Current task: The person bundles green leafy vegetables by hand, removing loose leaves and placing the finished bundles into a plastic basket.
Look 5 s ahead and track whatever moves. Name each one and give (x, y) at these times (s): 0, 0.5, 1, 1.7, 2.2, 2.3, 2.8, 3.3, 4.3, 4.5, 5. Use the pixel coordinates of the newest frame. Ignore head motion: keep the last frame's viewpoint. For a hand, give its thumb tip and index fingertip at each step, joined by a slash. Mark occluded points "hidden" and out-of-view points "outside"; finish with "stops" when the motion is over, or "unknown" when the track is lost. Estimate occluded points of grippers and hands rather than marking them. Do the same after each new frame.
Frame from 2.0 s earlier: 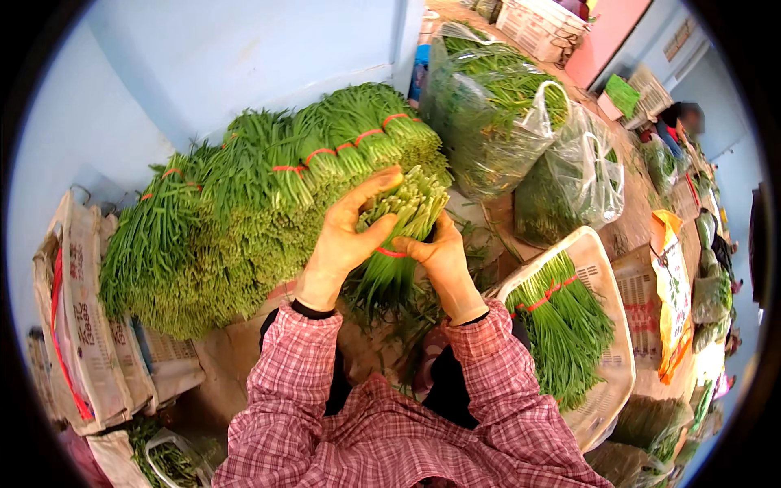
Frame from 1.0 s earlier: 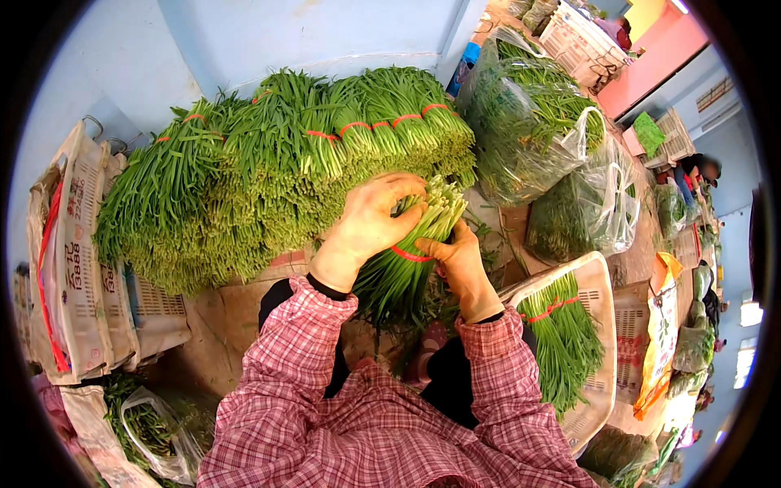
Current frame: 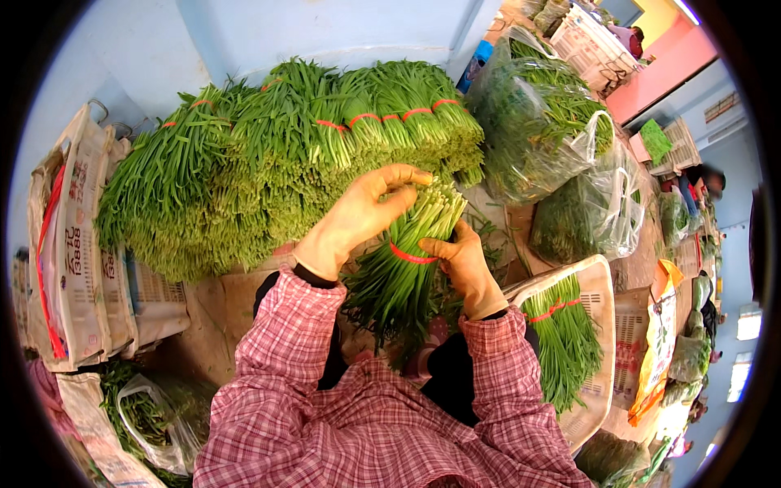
bundle of green chives with red band: (411, 255) (414, 256) (418, 257) (423, 255) (424, 256) (425, 252) (418, 248) (388, 218) (392, 246) (397, 241) (542, 190)
red cloth: hidden hidden hidden hidden hidden hidden hidden (447, 260) (381, 180) (444, 158) (462, 180)
left hand: (413, 201)/(420, 181) (420, 193)/(425, 182) (403, 212)/(412, 192) (429, 203)/(432, 184) (440, 209)/(430, 172) (432, 198)/(422, 168) (431, 219)/(421, 190) (398, 201)/(387, 170) (417, 207)/(419, 182) (415, 210)/(414, 186) (387, 143)/(382, 120)
right hand: (420, 241)/(427, 214) (423, 239)/(429, 215) (420, 240)/(430, 217) (424, 236)/(437, 216) (427, 231)/(442, 213) (429, 229)/(444, 212) (436, 213)/(441, 198) (444, 253)/(447, 256) (405, 177)/(398, 162) (448, 166)/(459, 148) (533, 187)/(555, 149)

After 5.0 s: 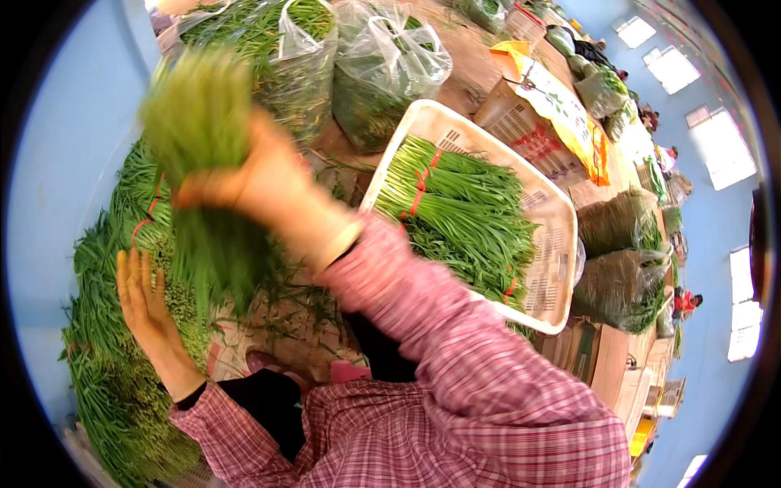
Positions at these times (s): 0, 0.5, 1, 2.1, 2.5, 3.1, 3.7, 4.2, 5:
bundle of green chives with red band: (214, 177) (439, 237) (442, 242) hidden hidden hidden hidden hidden hidden
red cloth: (252, 174) (282, 173) (282, 173) (282, 173) (282, 173) (282, 173) (286, 171) (249, 167) (195, 217)
bundle of green chives with red band: (95, 303) (95, 303) (95, 303) (237, 333) (237, 282) (255, 280) (280, 339) (273, 306) (275, 284)
left hand: (124, 283)/(120, 255) (218, 261)/(209, 242) (195, 254)/(167, 243) (211, 429)/(196, 387) (189, 335)/(135, 304) (205, 280)/(177, 270) (221, 297)/(208, 290) (224, 270)/(209, 265) (227, 269)/(206, 254)
right hand: (187, 201)/(196, 123) (421, 222)/(404, 193) (410, 237)/(410, 215) (189, 261)/(184, 277) (198, 311)/(180, 245) (198, 261)/(199, 244) (305, 188)/(297, 179) (250, 152)/(244, 149) (205, 215)/(189, 212)

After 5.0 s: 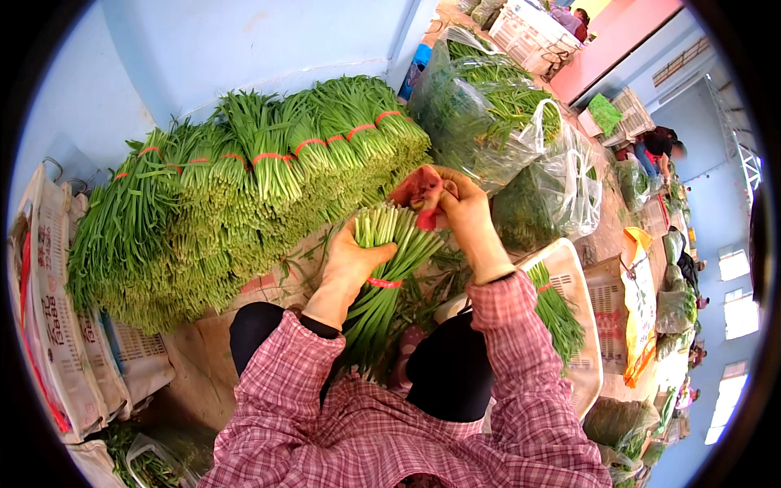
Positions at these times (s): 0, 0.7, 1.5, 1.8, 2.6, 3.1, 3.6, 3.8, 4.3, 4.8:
red cloth: (420, 193) (407, 208) (448, 191) (447, 189) (397, 195) (434, 196) (407, 213) (430, 199) (415, 210) (449, 227)
bundle of green chives with red band: (383, 281) (383, 294) (422, 261) (393, 261) (392, 280) stops
left hand: (397, 245)/(384, 219) (398, 262)/(402, 238) (413, 272)/(393, 190) (396, 242)/(384, 188) (395, 234)/(390, 210) (408, 266)/(404, 229) (410, 257)/(398, 222) (407, 258)/(392, 217) (398, 247)/(384, 212) (416, 251)/(394, 216)
right hand: (427, 198)/(418, 185) (411, 201)/(407, 186) (453, 213)/(433, 199) (448, 202)/(437, 187) (418, 203)/(414, 186) (438, 205)/(439, 190) (418, 219)/(414, 197) (438, 201)/(430, 187) (428, 217)/(424, 207) (454, 211)/(452, 199)

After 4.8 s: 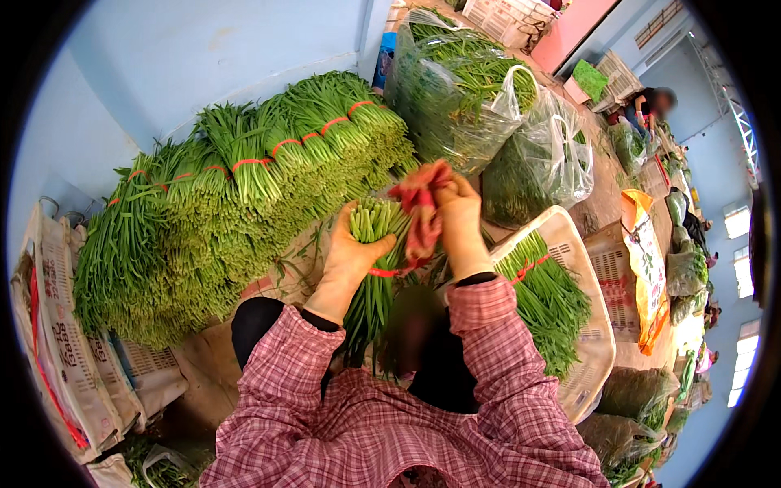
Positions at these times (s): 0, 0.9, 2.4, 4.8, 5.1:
red cloth: (421, 205) (408, 192) (401, 276) (372, 296) (372, 296)
bundle of green chives with red band: (376, 271) (392, 252) (390, 243) (385, 190) (393, 183)
left hand: (393, 234)/(369, 202) (411, 238)/(377, 178) (395, 251)/(389, 209) (371, 225)/(341, 185) (390, 246)/(371, 212)
right hand: (426, 189)/(423, 178) (408, 189)/(402, 171) (419, 209)/(388, 225) (398, 190)/(404, 177) (430, 189)/(439, 190)

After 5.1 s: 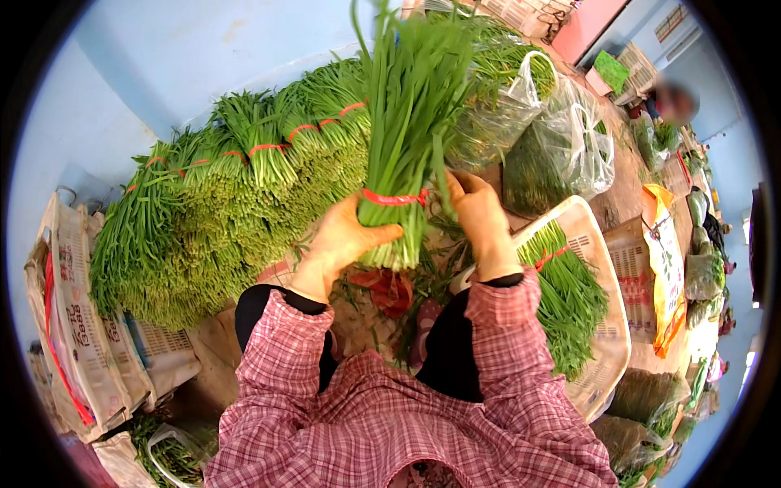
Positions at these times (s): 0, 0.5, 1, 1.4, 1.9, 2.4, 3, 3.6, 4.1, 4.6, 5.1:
bundle of green chives with red band: (400, 165) (604, 269) (524, 325) (520, 322) (531, 315) (538, 312) hidden hidden hidden hidden hidden
bundle of green chives with red band: (149, 192) (149, 192) (149, 192) (149, 192) (149, 192) (149, 192) (127, 199) (125, 230) (402, 282) (485, 452) (456, 380)
left hand: (398, 228)/(381, 196) (556, 263)/(574, 229) (436, 243)/(448, 214) (430, 274)/(445, 250) (430, 278)/(445, 260) (368, 227)/(364, 200) (136, 226)/(134, 214) (101, 219)/(107, 198) (277, 252)/(254, 169) (369, 227)/(351, 182) (373, 214)/(369, 197)
right hand: (439, 171)/(450, 173) (575, 267)/(590, 199) (493, 304)/(510, 287) (480, 309)/(503, 280) (492, 326)/(501, 293) (503, 317)/(501, 300) (535, 270)/(537, 252) (283, 199)/(249, 230) (377, 186)/(409, 138) (385, 244)/(404, 181) (359, 252)/(390, 191)

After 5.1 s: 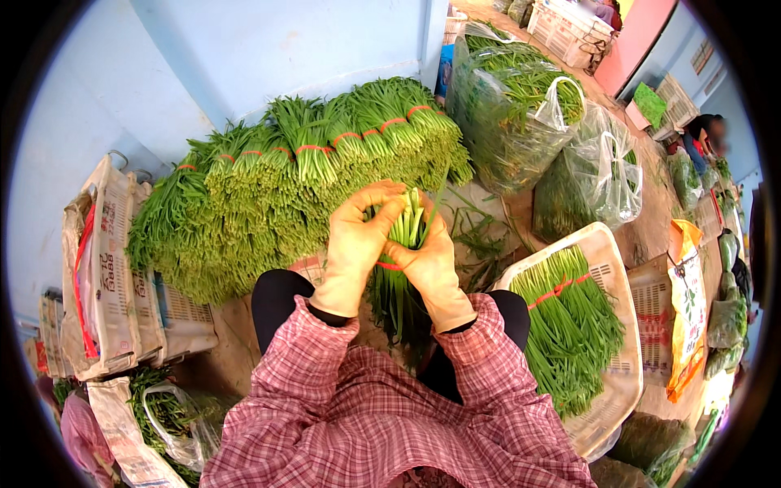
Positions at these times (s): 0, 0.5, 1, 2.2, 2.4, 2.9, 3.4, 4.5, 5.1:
bundle of green chives with red band: (398, 261) (389, 263) (366, 256) (364, 221) (367, 219) (376, 219) (389, 232) (439, 203) (627, 297)
left hand: (398, 210)/(396, 194) (371, 190)/(374, 183) (323, 236)/(366, 264) (361, 236)/(359, 225) (362, 235)/(361, 227) (365, 233)/(359, 226) (352, 230)/(350, 225) (362, 207)/(383, 189) (506, 274)/(508, 243)
right hand: (382, 243)/(416, 194) (377, 246)/(410, 202) (373, 283)/(387, 224) (382, 226)/(389, 210) (395, 220)/(398, 210) (401, 217)/(415, 203) (403, 239)/(406, 223) (447, 245)/(446, 215) (623, 347)/(644, 324)

